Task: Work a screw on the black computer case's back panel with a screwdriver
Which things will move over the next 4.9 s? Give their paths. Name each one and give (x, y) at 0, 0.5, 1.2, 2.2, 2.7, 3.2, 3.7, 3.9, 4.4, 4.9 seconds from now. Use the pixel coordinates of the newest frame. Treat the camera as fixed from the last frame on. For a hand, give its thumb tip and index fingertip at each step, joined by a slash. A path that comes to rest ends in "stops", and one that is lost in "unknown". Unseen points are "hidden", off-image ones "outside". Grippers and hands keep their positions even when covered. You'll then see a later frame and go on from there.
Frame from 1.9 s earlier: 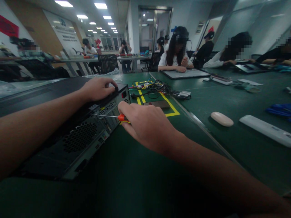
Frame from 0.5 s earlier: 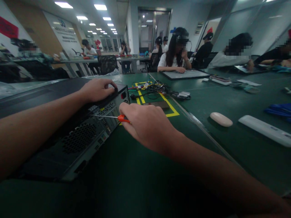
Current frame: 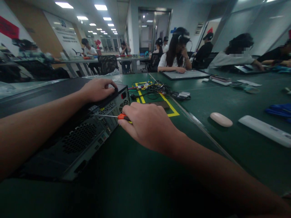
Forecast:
right hand: (121, 119)/(127, 119) (126, 117)/(121, 114) (126, 117)/(123, 115) (125, 116)/(124, 116) (118, 121)/(124, 117) (126, 116)/(123, 116) (123, 116)/(125, 119) (123, 117)/(123, 118) (126, 115)/(116, 111) (126, 117)/(121, 114)

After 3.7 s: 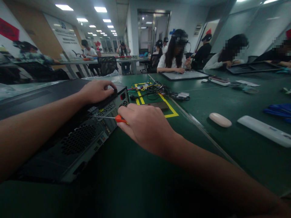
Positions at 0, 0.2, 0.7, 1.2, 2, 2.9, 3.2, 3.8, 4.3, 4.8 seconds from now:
right hand: (122, 117)/(124, 120) (122, 118)/(122, 119) (125, 116)/(116, 112) (125, 118)/(120, 115) (119, 121)/(122, 119) (124, 116)/(118, 116) (124, 118)/(118, 115) (125, 120)/(122, 120) (118, 121)/(120, 120) (125, 118)/(119, 117)

